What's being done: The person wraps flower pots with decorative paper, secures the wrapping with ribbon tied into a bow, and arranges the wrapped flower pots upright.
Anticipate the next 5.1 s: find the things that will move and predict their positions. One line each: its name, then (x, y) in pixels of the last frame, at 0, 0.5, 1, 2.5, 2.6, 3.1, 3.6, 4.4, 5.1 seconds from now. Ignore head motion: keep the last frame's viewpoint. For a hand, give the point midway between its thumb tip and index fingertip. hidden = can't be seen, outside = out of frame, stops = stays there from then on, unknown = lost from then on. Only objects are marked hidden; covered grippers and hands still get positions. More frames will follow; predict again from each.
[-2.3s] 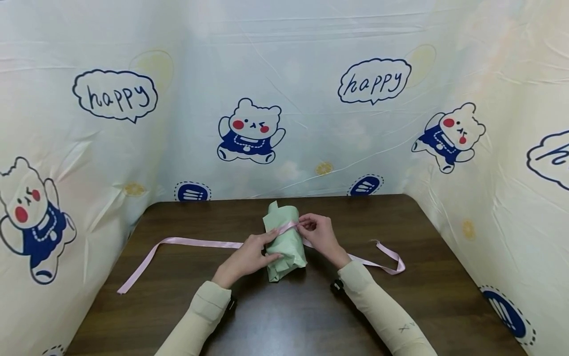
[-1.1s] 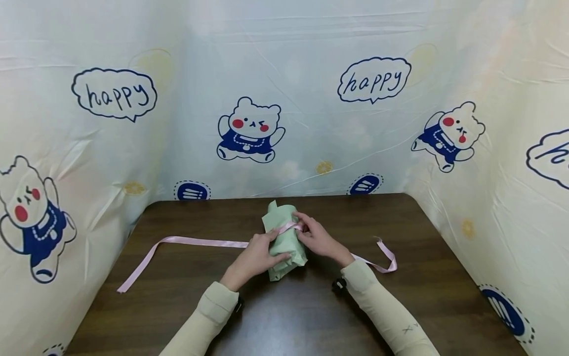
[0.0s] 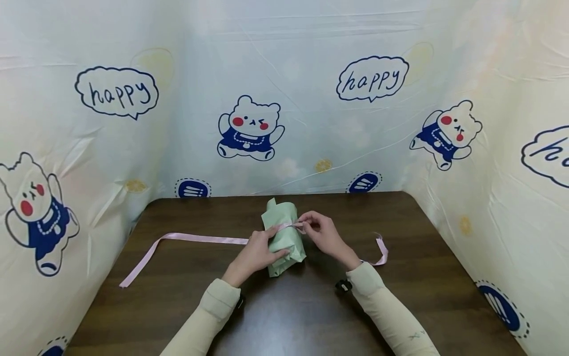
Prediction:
left hand: (277, 238) (275, 239) (275, 238) (275, 239) (270, 240) (261, 231) (255, 236) (254, 241) (253, 245)
right hand: (293, 223) (312, 240) (348, 236) (287, 235) (288, 233) (287, 233) (291, 232) (295, 236) (299, 240)

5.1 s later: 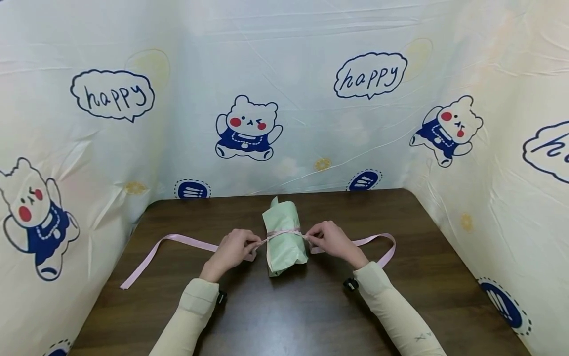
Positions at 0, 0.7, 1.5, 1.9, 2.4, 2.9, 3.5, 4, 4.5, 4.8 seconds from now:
pink satin ribbon: (284, 231) (284, 232) (284, 230) (285, 228) (286, 228) (286, 227) (285, 226) (284, 219) (281, 215) (281, 214)
left hand: (252, 245) (248, 246) (248, 220) (264, 206) (268, 202) (271, 206) (272, 206) (273, 207) (275, 211) (274, 212)
right hand: (298, 240) (297, 239) (299, 242) (300, 240) (299, 239) (308, 252) (296, 234) (279, 220) (268, 214) (268, 212)

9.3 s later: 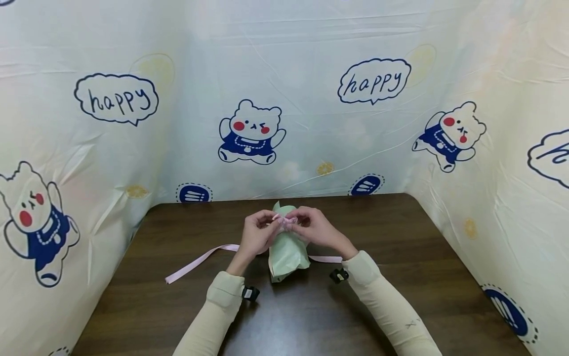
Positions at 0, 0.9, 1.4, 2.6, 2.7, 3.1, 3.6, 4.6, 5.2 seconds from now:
pink satin ribbon: (285, 223) (287, 223) (286, 228) (287, 235) stops
left hand: (271, 218) (261, 215) (251, 222) (242, 242) (242, 243) (239, 246) (244, 249) (260, 250) (265, 249)
right hand: (278, 224) (291, 220) (301, 225) (313, 240) (314, 240) (315, 241) (317, 244) (296, 246) (296, 245)

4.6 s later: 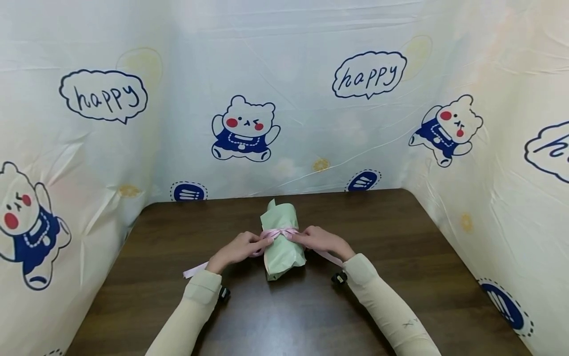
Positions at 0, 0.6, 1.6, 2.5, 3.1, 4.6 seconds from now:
flower pot wrapped in green paper: (283, 240) (284, 237) (286, 220) stops
pink satin ribbon: (282, 232) (283, 231) (286, 236) (285, 241) stops
left hand: (255, 248) (260, 247) (268, 228) (256, 238) (265, 236) (263, 240)
right hand: (292, 244) (291, 243) (285, 229) (286, 234) stops

